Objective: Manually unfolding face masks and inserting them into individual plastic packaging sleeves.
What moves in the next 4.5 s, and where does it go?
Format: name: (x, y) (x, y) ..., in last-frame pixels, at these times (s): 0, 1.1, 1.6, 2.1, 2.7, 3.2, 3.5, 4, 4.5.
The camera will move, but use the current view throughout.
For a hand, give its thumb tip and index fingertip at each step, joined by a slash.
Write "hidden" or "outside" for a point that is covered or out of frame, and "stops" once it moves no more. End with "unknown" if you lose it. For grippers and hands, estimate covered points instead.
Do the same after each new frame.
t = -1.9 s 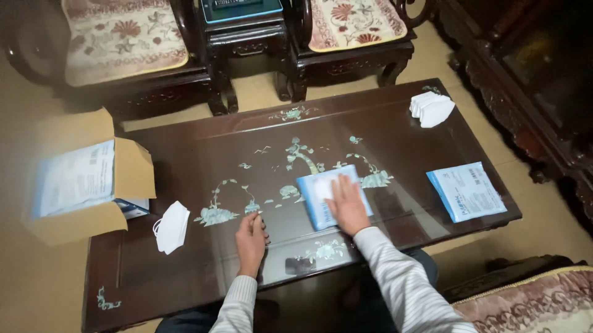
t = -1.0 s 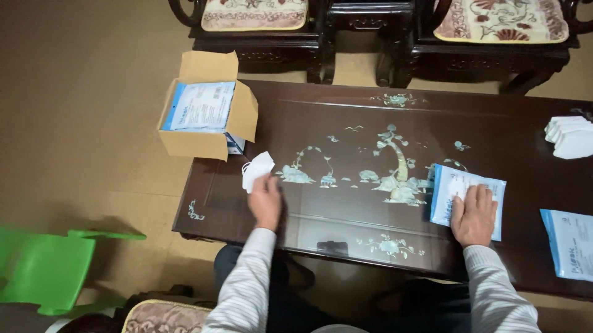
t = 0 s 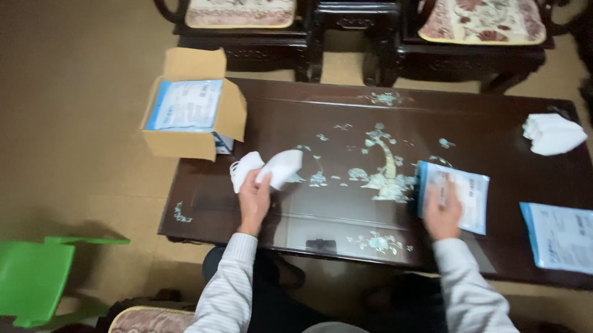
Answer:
blue and white plastic mask sleeve: (453, 196) (453, 196) (453, 196) (453, 196) (453, 196) (448, 195) (399, 191) (361, 196) (359, 195)
white folded face mask: (282, 167) (345, 179) (346, 180) (339, 191) (341, 193) (341, 192) (357, 202) hidden hidden
left hand: (268, 175)/(267, 172) (346, 187)/(342, 190) (342, 192)/(342, 192) (309, 175)/(334, 178) (341, 188)/(336, 186) (338, 188)/(334, 185) (357, 195)/(352, 195) (331, 184)/(334, 188) (365, 188)/(353, 187)
right hand: (430, 188)/(444, 176) (348, 188)/(349, 191) (350, 193)/(349, 193) (351, 191)/(355, 187) (424, 189)/(442, 181) (428, 193)/(431, 195) (385, 196)/(386, 198) (354, 200)/(366, 190) (364, 198)/(375, 178)

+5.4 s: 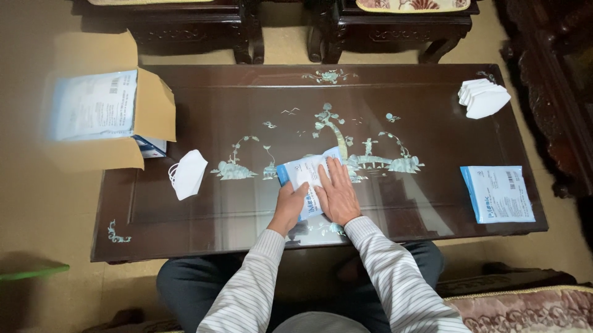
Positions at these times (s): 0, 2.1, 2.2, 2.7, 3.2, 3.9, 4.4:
blue and white plastic mask sleeve: (312, 181) (392, 171) stops
white folded face mask: (189, 174) (189, 174) (189, 174) (182, 177) (192, 183) (300, 171) (304, 170)
left hand: (316, 178)/(304, 177) (280, 180)/(285, 171) (277, 183)/(279, 185) (198, 186)/(179, 184) (210, 181)/(208, 180) (298, 178)/(295, 178) (301, 179)/(299, 180)
right hand: (315, 187)/(318, 165) (387, 177)/(387, 167) (386, 179)/(389, 163) (388, 174)/(395, 160) (392, 174)/(411, 157) (305, 177)/(307, 179) (307, 180)/(306, 181)

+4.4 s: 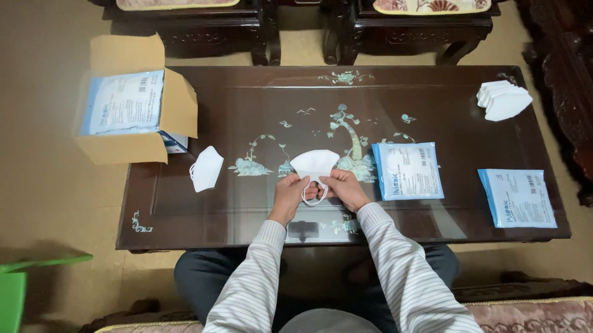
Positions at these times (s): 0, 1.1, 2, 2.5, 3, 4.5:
blue and white plastic mask sleeve: (408, 171) (408, 171) (395, 171) (337, 181) stops
white folded face mask: (315, 165) (313, 180) (316, 187) (309, 189) hidden hidden
right hand: (318, 178)/(317, 179) (343, 167)/(348, 161) (379, 176)/(382, 176) (320, 191)/(325, 193) (332, 184)/(341, 164) (326, 187)/(334, 166)

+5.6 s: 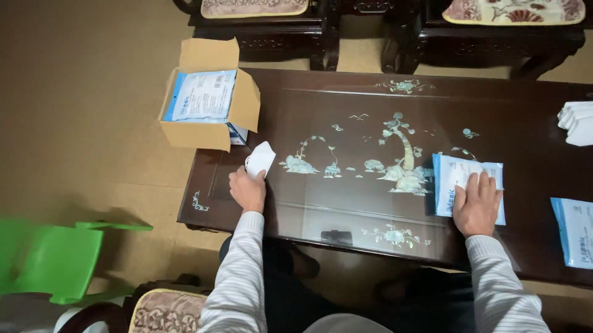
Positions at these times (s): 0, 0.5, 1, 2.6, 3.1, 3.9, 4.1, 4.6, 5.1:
blue and white plastic mask sleeve: (469, 189) (469, 189) (469, 189) (469, 189) (469, 189) (469, 189) (469, 189) (469, 193) (415, 189)
white folded face mask: (260, 159) (261, 159) (263, 154) (355, 172) (358, 172) (355, 187) (357, 188) (357, 190) (374, 201)
left hand: (264, 172)/(242, 167) (263, 173)/(249, 168) (259, 169)/(254, 169) unknown
right hand: (460, 188)/(473, 174) (458, 188)/(474, 173) (458, 184)/(474, 170) (362, 191)/(359, 188) (361, 185)/(361, 186) (368, 184)/(373, 180) (404, 178)/(410, 175) (435, 191)/(448, 186) (403, 195)/(404, 196)

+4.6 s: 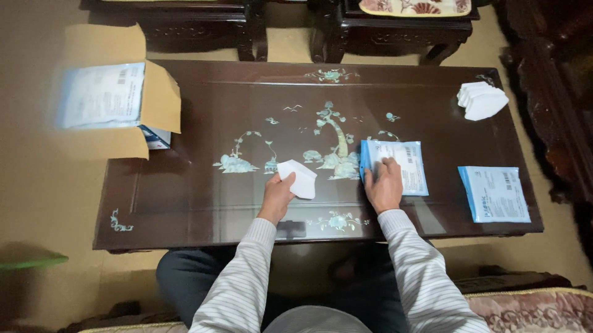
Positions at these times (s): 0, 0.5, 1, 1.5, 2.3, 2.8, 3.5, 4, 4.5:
blue and white plastic mask sleeve: (395, 167) (350, 170) (318, 177) (316, 175) (315, 176) (315, 173) (92, 81) (79, 80) (89, 95)
white folded face mask: (297, 179) (315, 187) (290, 174) hidden hidden hidden hidden hidden hidden
left hand: (296, 171)/(292, 170) (313, 179)/(311, 179) (287, 176)/(290, 177) (322, 162)/(310, 166) (312, 172)/(309, 171) (307, 176)/(283, 168) (68, 97)/(74, 102) (58, 55)/(22, 31) (123, 92)/(94, 73)
right hand: (367, 169)/(378, 164) (340, 177)/(341, 178) (299, 187)/(303, 185) (325, 178)/(333, 158) (320, 179)/(326, 160) (320, 179)/(327, 162) (344, 179)/(357, 165) stops

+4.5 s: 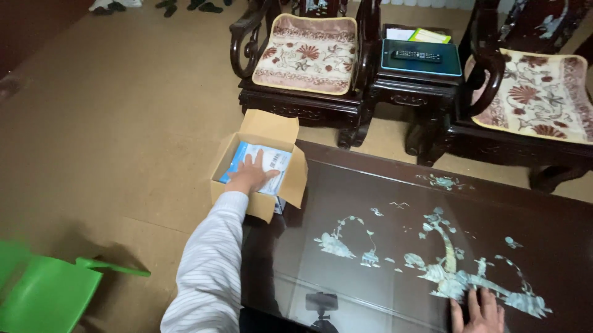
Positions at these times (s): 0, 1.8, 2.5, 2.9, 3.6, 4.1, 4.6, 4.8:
stack of white folded masks: hidden outside (423, 271) (321, 235) (306, 241) stops
white folded face mask: hidden hidden hidden hidden (305, 233) (412, 266) stops
left hand: (277, 169)/(260, 149) (371, 253)/(363, 233) (425, 280)/(404, 268) (322, 242)/(310, 237) (307, 241)/(304, 237) (412, 274)/(400, 267) (410, 281)/(404, 277) (408, 286)/(405, 280)
right hand: (452, 302)/(471, 289) outside (435, 271)/(428, 268) (449, 296)/(466, 285) (461, 304)/(482, 293) (421, 279)/(419, 278) (417, 282)/(415, 280) (421, 284)/(418, 281)

